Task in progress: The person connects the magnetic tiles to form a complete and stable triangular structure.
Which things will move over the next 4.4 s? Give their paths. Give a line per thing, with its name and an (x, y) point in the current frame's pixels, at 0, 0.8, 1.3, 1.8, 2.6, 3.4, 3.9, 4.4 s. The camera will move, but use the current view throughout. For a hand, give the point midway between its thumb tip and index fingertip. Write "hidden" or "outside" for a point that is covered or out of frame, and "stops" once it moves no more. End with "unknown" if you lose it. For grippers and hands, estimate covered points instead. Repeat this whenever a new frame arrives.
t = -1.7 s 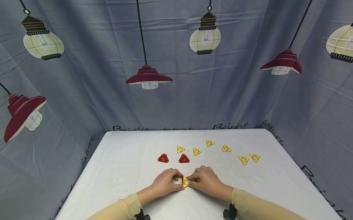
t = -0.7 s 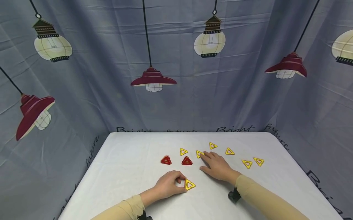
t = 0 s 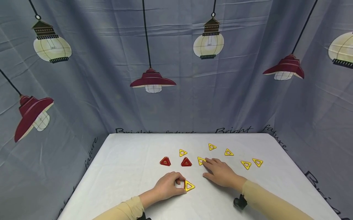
yellow and red triangular tile: (201, 161) (205, 173) (207, 177) (208, 177) (207, 176) (207, 176) (206, 175) (199, 179)
right hand: (206, 169) (212, 180) (214, 181) (212, 178) (210, 179) (210, 179) (208, 180) (204, 182)

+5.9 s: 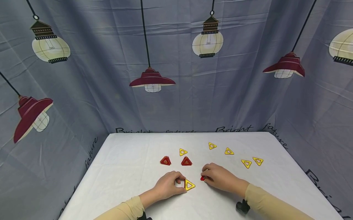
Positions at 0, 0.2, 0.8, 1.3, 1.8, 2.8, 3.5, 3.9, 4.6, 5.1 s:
yellow and red triangular tile: (203, 178) (203, 177) (206, 174) (203, 175) (196, 176) (192, 181) stops
right hand: (206, 180) (206, 179) (208, 177) (205, 176) (199, 177) (195, 182) stops

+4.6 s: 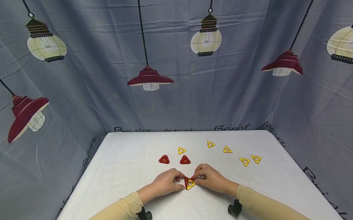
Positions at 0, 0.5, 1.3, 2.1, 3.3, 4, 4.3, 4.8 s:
yellow and red triangular tile: (181, 150) (181, 150) (181, 150) (181, 150) (199, 158) (206, 170) (207, 175) (208, 174)
right hand: (196, 182) (195, 181) (202, 164) (193, 154) (209, 163) (216, 175) (217, 179) (212, 177)

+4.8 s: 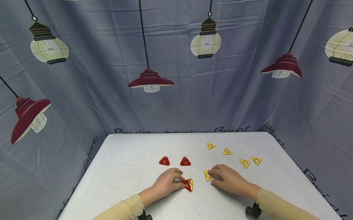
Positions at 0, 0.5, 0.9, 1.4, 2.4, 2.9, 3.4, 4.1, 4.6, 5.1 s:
yellow and red triangular tile: (208, 175) (208, 175) (207, 174) (207, 174) (206, 175) (203, 176) (199, 180) (193, 183) stops
right hand: (213, 179) (211, 178) (209, 178) (209, 177) (207, 179) (204, 180) (200, 184) (195, 185) stops

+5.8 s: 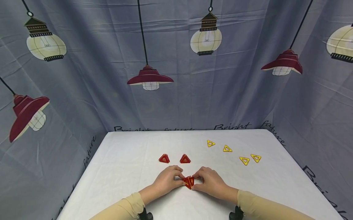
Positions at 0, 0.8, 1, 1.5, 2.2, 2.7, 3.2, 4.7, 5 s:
red and yellow magnetic tile pyramid: (189, 182) (188, 182) (188, 182) (189, 182) (194, 179) (203, 171) (207, 161) (207, 156) (207, 156)
left hand: (188, 182) (189, 182) (189, 183) (189, 183) (194, 180) (203, 173) (207, 163) (215, 178) (224, 181)
right hand: (195, 184) (193, 183) (194, 184) (195, 183) (199, 181) (210, 174) (214, 164) (225, 162) (240, 160)

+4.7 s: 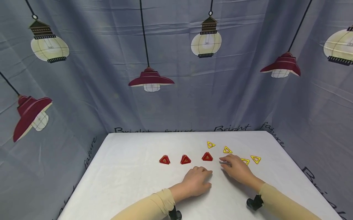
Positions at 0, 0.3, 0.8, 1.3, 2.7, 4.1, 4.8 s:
yellow triangular tile: (245, 161) (245, 161) (245, 161) (245, 161) (245, 163) (240, 172) (209, 185)
left hand: (215, 179) (224, 182) (241, 181) (249, 180) (255, 177) (246, 182) (210, 192)
right hand: (225, 163) (240, 161) (266, 161) stops

